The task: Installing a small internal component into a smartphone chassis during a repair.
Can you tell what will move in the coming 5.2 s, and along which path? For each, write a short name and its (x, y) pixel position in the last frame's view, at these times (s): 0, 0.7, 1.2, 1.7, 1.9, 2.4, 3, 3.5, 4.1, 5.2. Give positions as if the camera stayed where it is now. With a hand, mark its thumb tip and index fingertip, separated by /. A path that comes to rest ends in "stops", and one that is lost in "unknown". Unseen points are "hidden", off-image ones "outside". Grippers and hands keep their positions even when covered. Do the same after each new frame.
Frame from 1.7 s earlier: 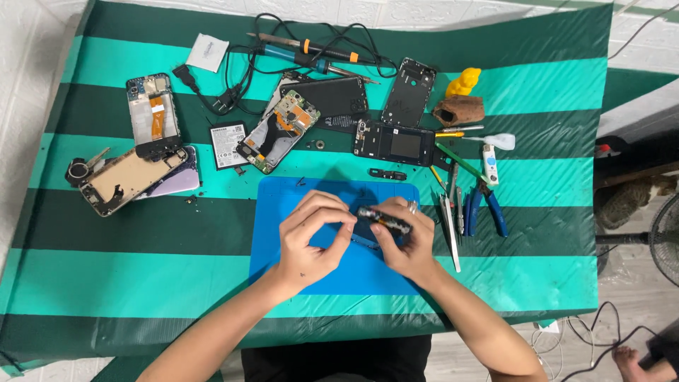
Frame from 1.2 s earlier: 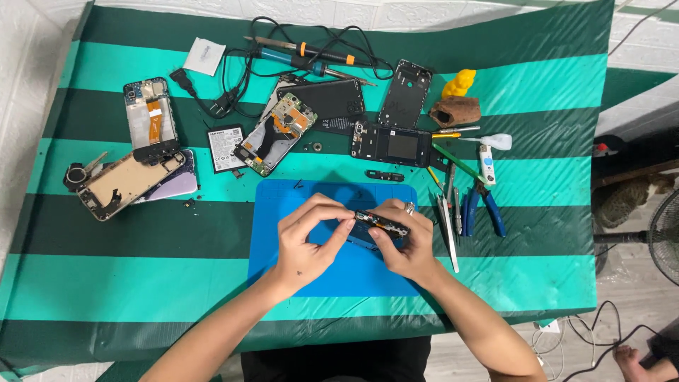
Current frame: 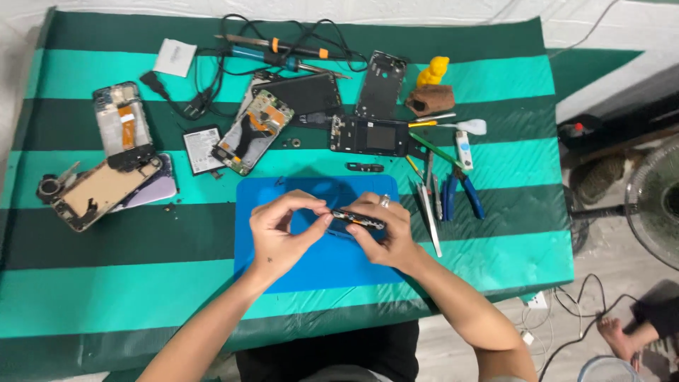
left hand: (331, 214)/(324, 206) (325, 221)/(322, 211) (328, 225)/(323, 213) (333, 224)/(329, 220) (335, 224)/(331, 221) (332, 220)/(333, 218) (332, 224)/(333, 223) stops
right hand: (346, 224)/(345, 213) (347, 231)/(348, 216) (348, 232)/(349, 216) (351, 235)/(340, 221) (348, 237)/(340, 222) (350, 234)/(340, 219) (350, 234)/(338, 222) (347, 236)/(338, 223) (347, 238)/(335, 224) (344, 235)/(339, 217)

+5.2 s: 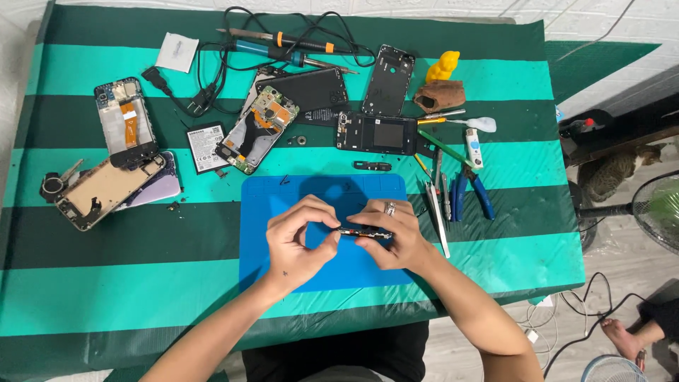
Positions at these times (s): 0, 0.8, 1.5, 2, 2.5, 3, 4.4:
open smartphone chassis with black battery: (365, 232) (366, 208) (378, 198) (378, 200) (377, 203) (375, 205) (357, 230)
left hand: (337, 227)/(339, 228) (351, 225)/(351, 197) (341, 217)/(353, 196) (341, 217)/(352, 197) (341, 214)/(352, 201) (337, 215)/(346, 208) (337, 208)/(326, 235)
right hand: (355, 238)/(349, 220) (378, 209)/(367, 186) (399, 194)/(394, 173) (399, 197)/(394, 175) (394, 203)/(388, 184) (390, 206)/(386, 190) (374, 218)/(365, 208)

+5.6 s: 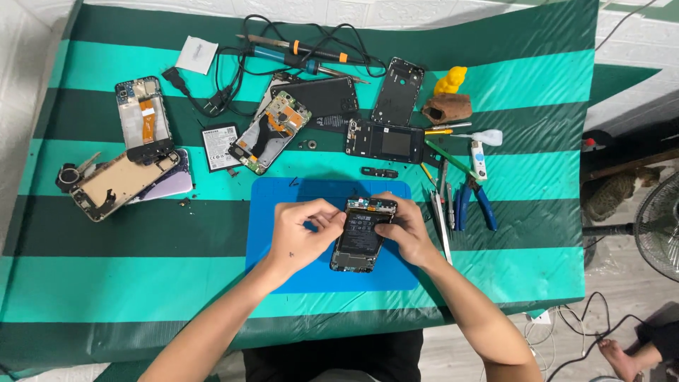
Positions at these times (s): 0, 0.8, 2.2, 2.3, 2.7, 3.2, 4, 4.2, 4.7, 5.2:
open smartphone chassis with black battery: (363, 233) (347, 241) (332, 223) (331, 228) (333, 234) (304, 193) (324, 191) (323, 190) (312, 189) (320, 193)
black precision screwdriver: hidden hidden (410, 208) (409, 202) (407, 194) (386, 214) stops
left hand: (342, 213)/(341, 223) (328, 213)/(328, 224) (319, 191)/(329, 195) (324, 195)/(335, 201) (331, 201)/(340, 210) (278, 171)/(289, 166) (307, 210)/(315, 161) (306, 212)/(313, 160) (299, 205)/(302, 157) (306, 203)/(305, 162)
right hand: (377, 225)/(366, 210) (381, 201)/(379, 184) (400, 219)/(402, 216) (399, 204)/(394, 203) (395, 190)/(391, 182) (381, 219)/(378, 211) (377, 220)/(382, 209) (377, 220)/(383, 210) (396, 191)/(397, 186) (400, 181)/(399, 173)

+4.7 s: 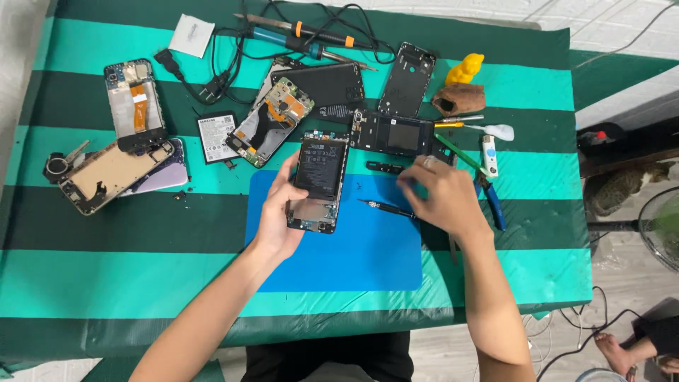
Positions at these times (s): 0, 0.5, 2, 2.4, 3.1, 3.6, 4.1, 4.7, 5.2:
open smartphone chassis with black battery: (318, 183) (325, 187) (348, 202) (352, 213) (349, 217) (349, 219) (347, 221) (356, 219) (355, 222)
small black speaker module strip: (385, 168) (386, 165) (386, 154) (371, 170) (360, 183) (356, 190) (354, 196) (360, 212) (361, 218)
left hand: (304, 199)/(308, 148) (311, 197)/(311, 154) (338, 206)/(338, 170) (348, 210)/(345, 172) (344, 199)/(345, 175) (340, 201)/(347, 183) (337, 204)/(346, 195) (346, 217)/(353, 206) (342, 216)/(354, 214)
right hand: (404, 187)/(405, 182) (407, 176)/(407, 168) (398, 178)/(407, 167) (387, 183)/(389, 184) (381, 192)/(380, 197) (380, 197)/(377, 205) (384, 200)/(379, 207) (379, 219)/(388, 210) (370, 225)/(373, 215)

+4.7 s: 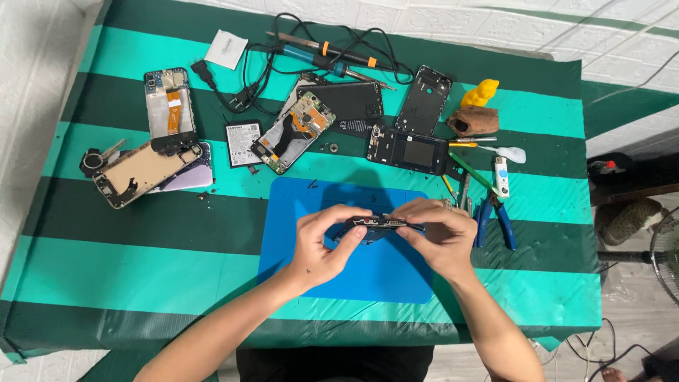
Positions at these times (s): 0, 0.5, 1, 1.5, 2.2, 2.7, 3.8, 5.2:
open smartphone chassis with black battery: (373, 227) (372, 230) (373, 223) (338, 228) (331, 236) (335, 233) stops
small black speaker module strip: (379, 221) (380, 226) (382, 216) (359, 191) (376, 234) stops
black precision screwdriver: hidden hidden hidden (405, 221) (425, 189) (425, 184) (403, 185) (405, 196)
left hand: (365, 224)/(372, 215) (362, 223)/(373, 222) (364, 218)/(371, 216) (343, 193)/(346, 175) (361, 257)/(370, 215) (363, 257)/(375, 212) (363, 260)/(366, 225) (366, 225)/(370, 209)
right hand: (395, 229)/(405, 220) (386, 234)/(390, 224) (390, 224)/(394, 212) (397, 223)/(403, 221) (421, 197)/(426, 187) (416, 181)/(415, 181) (391, 195)/(424, 156) (387, 210)/(431, 169)

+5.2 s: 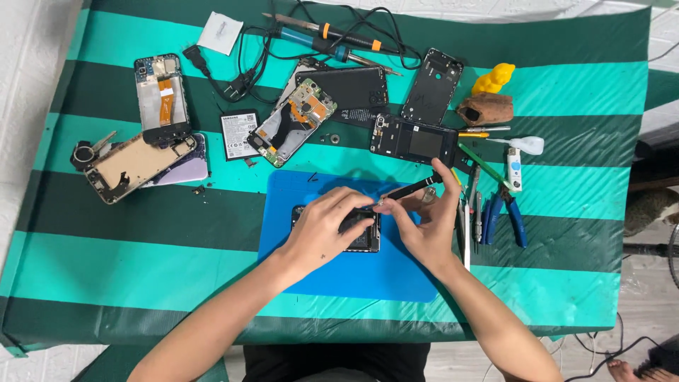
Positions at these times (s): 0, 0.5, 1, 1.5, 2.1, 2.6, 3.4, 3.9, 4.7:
left hand: (367, 219)/(371, 203) (366, 214)/(374, 205) (365, 212)/(377, 203) (364, 210)/(378, 204) (365, 209)/(377, 206) (366, 210)/(376, 206) (372, 242)/(375, 193) (370, 239)/(356, 194) (368, 212)/(363, 190)
right hand: (389, 203)/(437, 161) (383, 206)/(433, 161) (386, 206)/(436, 162) (388, 207)/(438, 165) (393, 208)/(445, 168) (381, 211)/(430, 170) (397, 202)/(421, 163) (397, 187)/(420, 167) (403, 186)/(433, 156)

